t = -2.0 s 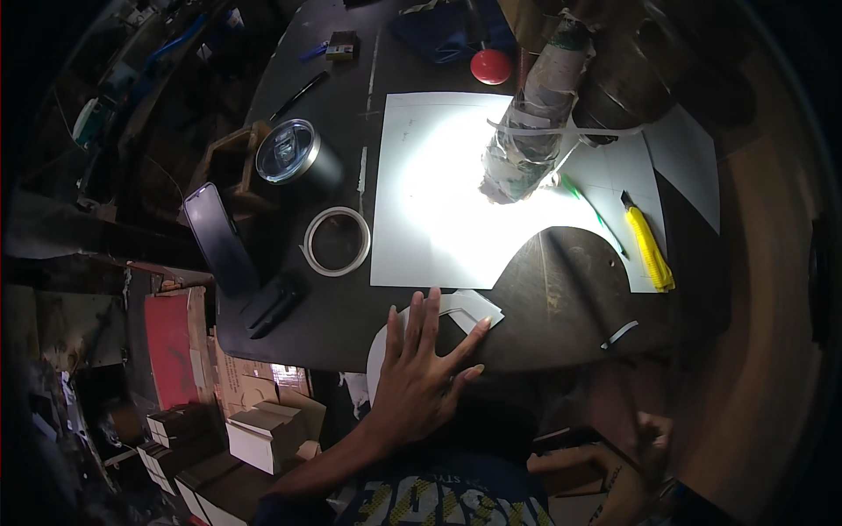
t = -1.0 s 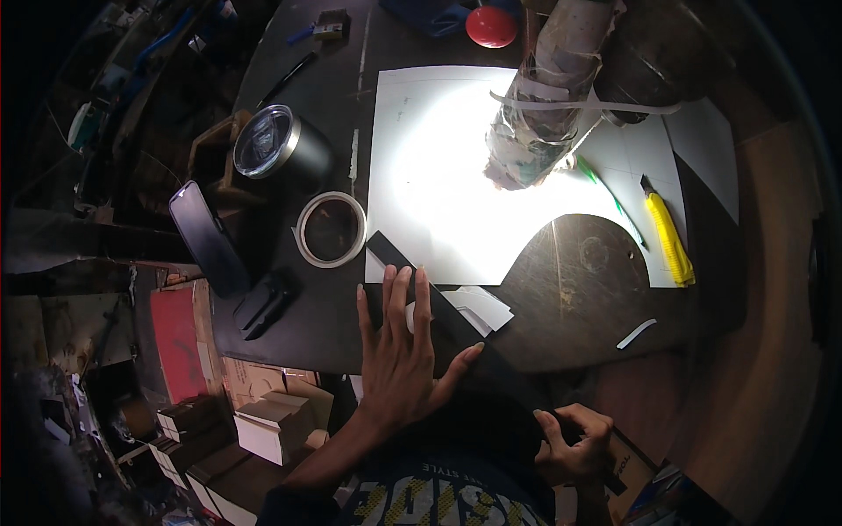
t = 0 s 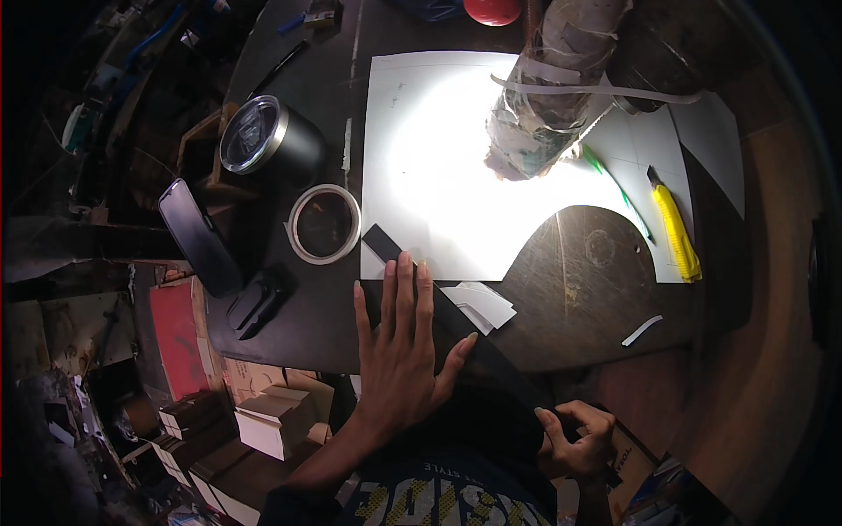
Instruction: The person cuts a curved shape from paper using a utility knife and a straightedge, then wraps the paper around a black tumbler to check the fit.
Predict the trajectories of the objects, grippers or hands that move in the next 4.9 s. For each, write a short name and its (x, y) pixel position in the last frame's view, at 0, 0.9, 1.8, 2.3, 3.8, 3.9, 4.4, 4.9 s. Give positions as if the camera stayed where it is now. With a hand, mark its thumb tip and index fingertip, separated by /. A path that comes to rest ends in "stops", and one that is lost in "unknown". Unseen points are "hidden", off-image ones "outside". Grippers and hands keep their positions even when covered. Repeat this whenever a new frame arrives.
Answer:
curved white paper template: (401, 316) (370, 337) (376, 335) (379, 334) (466, 386) (472, 366) (460, 359) (459, 357)
long dark metal straightedge: (463, 327) (468, 335) (465, 331) (464, 329) (569, 206) stops
yellow utility knife: (675, 229) (654, 288) (503, 353) (539, 392) (565, 364) (582, 330) (529, 354) (485, 356)
right hand: (540, 410)/(553, 414) (669, 266)/(643, 252) (502, 363)/(520, 357) (531, 406)/(549, 398) (527, 389)/(561, 353) (546, 344)/(577, 316) (532, 344)/(549, 329) (489, 361)/(504, 346)

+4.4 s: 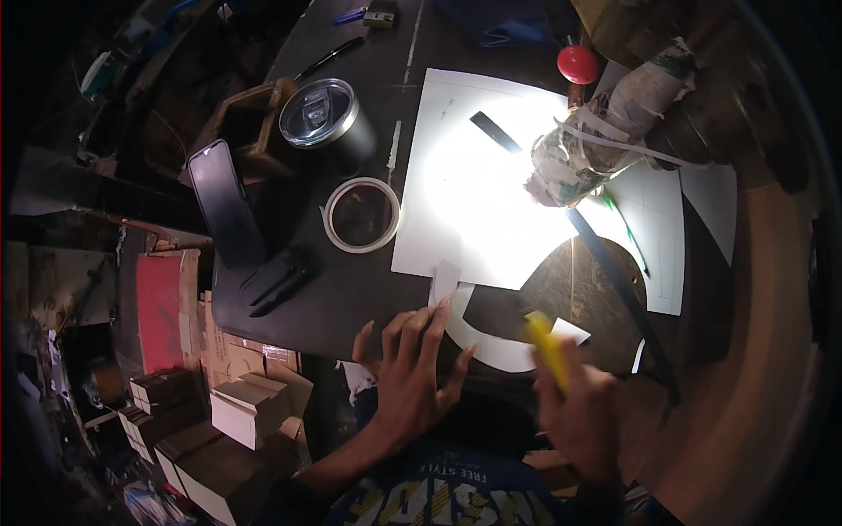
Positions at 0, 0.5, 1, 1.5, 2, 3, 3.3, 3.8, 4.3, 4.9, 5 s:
curved white paper template: (489, 351) (488, 355) (484, 354) (487, 355) (482, 374) (428, 357) stops
yellow utility knife: (550, 352) (506, 357) (502, 357) (507, 353) (614, 275) (617, 291) stops
left hand: (464, 346)/(444, 301) (466, 352)/(450, 307) (464, 350)/(450, 305) (464, 346)/(450, 301) (443, 340)/(429, 310) (332, 304)/(295, 281) (248, 260)/(212, 237) (229, 251)/(214, 231) (212, 211)/(232, 189) (222, 197)/(245, 184) (224, 194)/(245, 178)
right hand: (542, 350)/(557, 339) (496, 364)/(510, 352) (493, 366)/(507, 354) (504, 362)/(520, 360) (614, 286)/(622, 264) (379, 293)/(374, 273) (279, 281)/(282, 254) (286, 297)/(279, 269) (277, 173)/(249, 139) (292, 125)/(295, 133) (298, 117)/(301, 128)

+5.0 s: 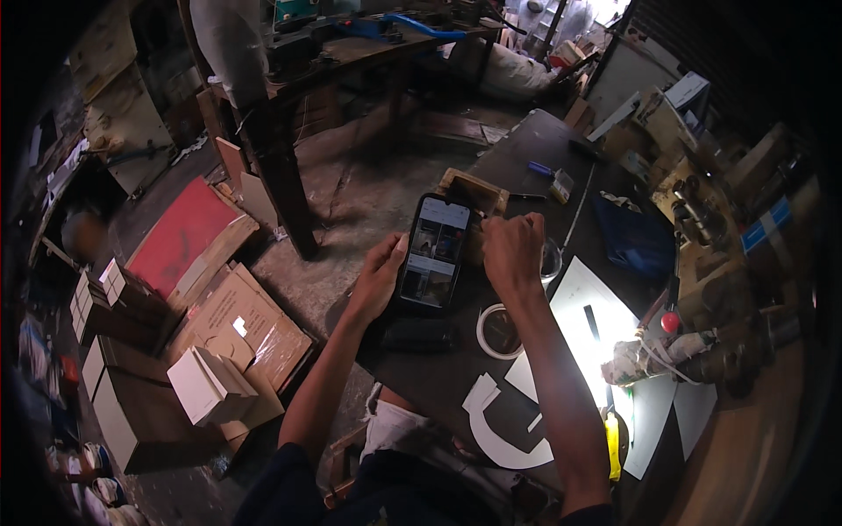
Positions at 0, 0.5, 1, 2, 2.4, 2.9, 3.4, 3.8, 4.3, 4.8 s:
curved white paper template: (495, 448) (495, 448) (509, 446) (523, 455) (528, 457) (553, 452) (552, 457) (544, 454) (543, 453) (552, 448)
black tumbler with steel rim and clear lid: (547, 266) (547, 266) (547, 266) (483, 389) (503, 428) (510, 435) (509, 442) (509, 445) (507, 446) (511, 440)
left hand: (402, 235)/(420, 236) (380, 301)/(382, 296) (462, 421)/(479, 386) (492, 406)/(472, 356) (499, 441)/(477, 399) (501, 439)/(490, 410) (495, 455)/(484, 415) (490, 464)/(485, 416) (496, 448)/(475, 409) (493, 429)/(488, 408)
right hand: (492, 231)/(487, 239) (555, 324)/(560, 307) (493, 266)/(541, 218) (516, 448)/(543, 453) (495, 474)/(485, 473) (527, 476)/(535, 458) (532, 474)/(538, 461) (524, 472)/(529, 457) (523, 472)/(526, 458) (534, 465)/(538, 453)

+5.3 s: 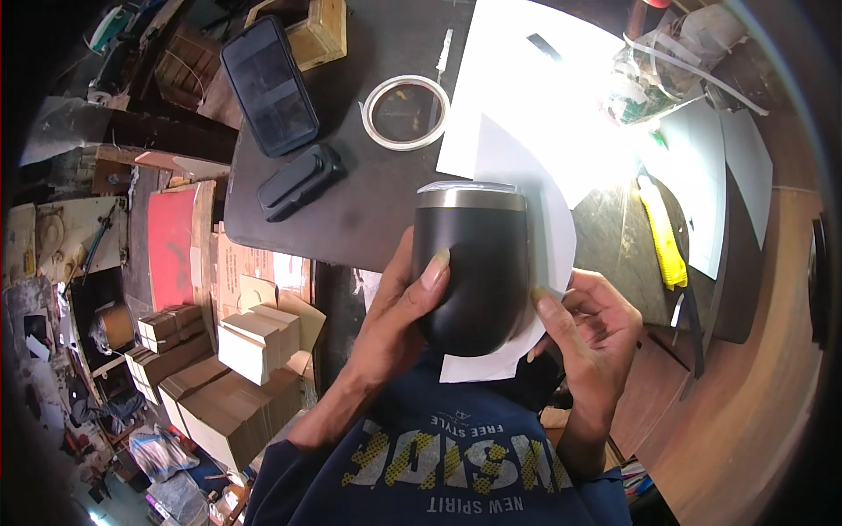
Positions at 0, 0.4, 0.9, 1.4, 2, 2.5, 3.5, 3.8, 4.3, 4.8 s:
curved white paper template: (551, 256) (575, 226) (546, 205) (546, 205) (541, 214) (547, 245) (558, 241) (560, 238) stops
long dark metal straightedge: (642, 172) (642, 172) (642, 172) (642, 172) (647, 193) (561, 209) (483, 265) stops
yellow utility knife: (663, 233) (663, 233) (663, 233) (658, 233) (666, 234) (599, 318) (556, 350) (557, 350) (556, 348) (572, 301)
black tumbler with steel rim and clear lid: (471, 268) (369, 158) (412, 8) (423, 4) stops
left hand: (434, 266)/(450, 220) (407, 166)/(351, 117) (456, 27)/outside (461, 72)/(415, 13) (441, 255)/(480, 219) (488, 349)/(493, 288) (482, 288)/(433, 226) (480, 284)/(432, 225) stops
right hand: (540, 295)/(543, 270) (568, 232)/(572, 219) (606, 214)/(630, 199) (649, 246)/(674, 238) (649, 253)/(663, 238) (574, 340)/(587, 315) (546, 356)/(556, 332) (546, 356)/(556, 332) (550, 355)/(558, 332) (577, 311)/(567, 296)

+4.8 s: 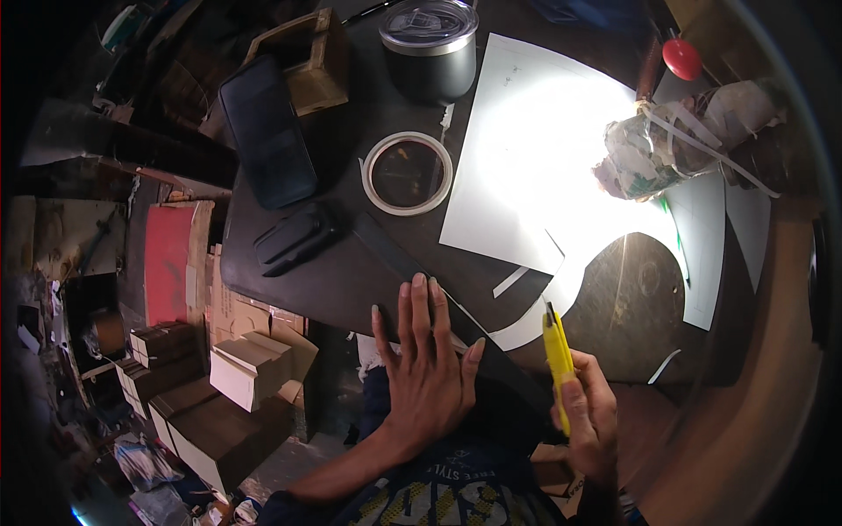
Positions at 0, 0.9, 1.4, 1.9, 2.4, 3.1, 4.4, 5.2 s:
curved white paper template: (556, 299) (561, 294) (558, 297) (556, 298) (557, 298) (555, 338) (506, 355) (505, 354)
long dark metal straightedge: (474, 335) (472, 332) (469, 334) (469, 333) (470, 333) (620, 257) (630, 240) (630, 240)
yellow utility knife: (560, 366) (512, 352) (507, 355) (529, 379) (529, 381) (664, 336) (514, 358) (513, 358)
left hand: (473, 341)/(431, 285) (475, 340)/(435, 285) (471, 345)/(435, 285) (473, 342)/(434, 287) (473, 339)/(432, 286) (453, 337)/(452, 309) (453, 327)/(456, 279) (454, 326)/(457, 280)
right hand: (566, 375)/(557, 356) (510, 368)/(520, 336) (515, 382)/(528, 365) (530, 405)/(546, 390) (529, 407)/(545, 385) (643, 343)/(664, 333) (512, 370)/(525, 362) (512, 374)/(527, 361)

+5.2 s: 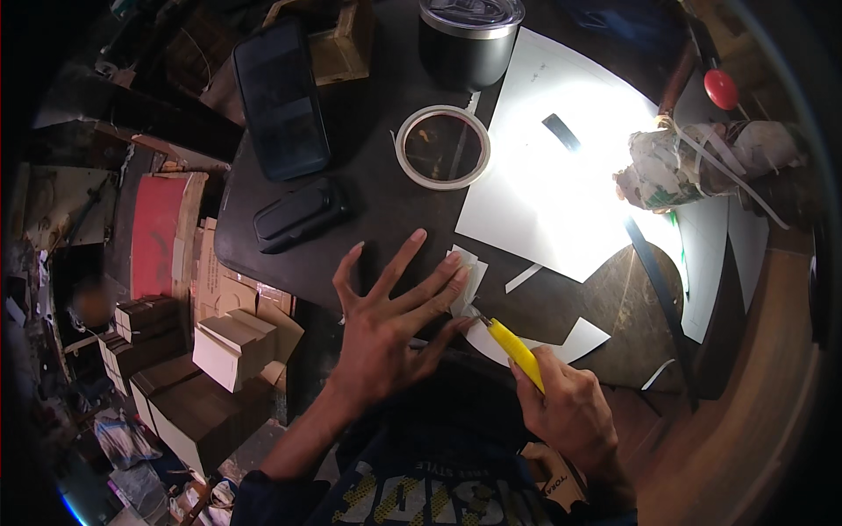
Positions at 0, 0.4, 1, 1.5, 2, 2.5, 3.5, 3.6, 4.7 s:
curved white paper template: (510, 351) (509, 348) (506, 353) (504, 340) (566, 321) (597, 313) (558, 337) (542, 349) (545, 320)
yellow utility knife: (518, 355) (522, 359) (654, 300) stops
black tumbler with steel rim and clear lid: (468, 38) (468, 38) (468, 38) (468, 38) (468, 38) (468, 38) (435, 359) (433, 365) (457, 332)
left hand: (458, 318)/(466, 272) (452, 314)/(458, 270) (462, 331)/(469, 255) (466, 328)/(457, 267) (474, 332)/(475, 310) (518, 65)/(403, 10) (435, 400)/(452, 244) (439, 406)/(452, 250) (474, 321)/(466, 258)
right hand: (513, 371)/(529, 359) (519, 376)/(535, 366) (531, 312)/(555, 270) (515, 294)/(522, 286) (520, 324)/(520, 316) (560, 315)/(568, 302) (551, 363)/(561, 327) (540, 367)/(549, 332) (538, 327)/(536, 303)

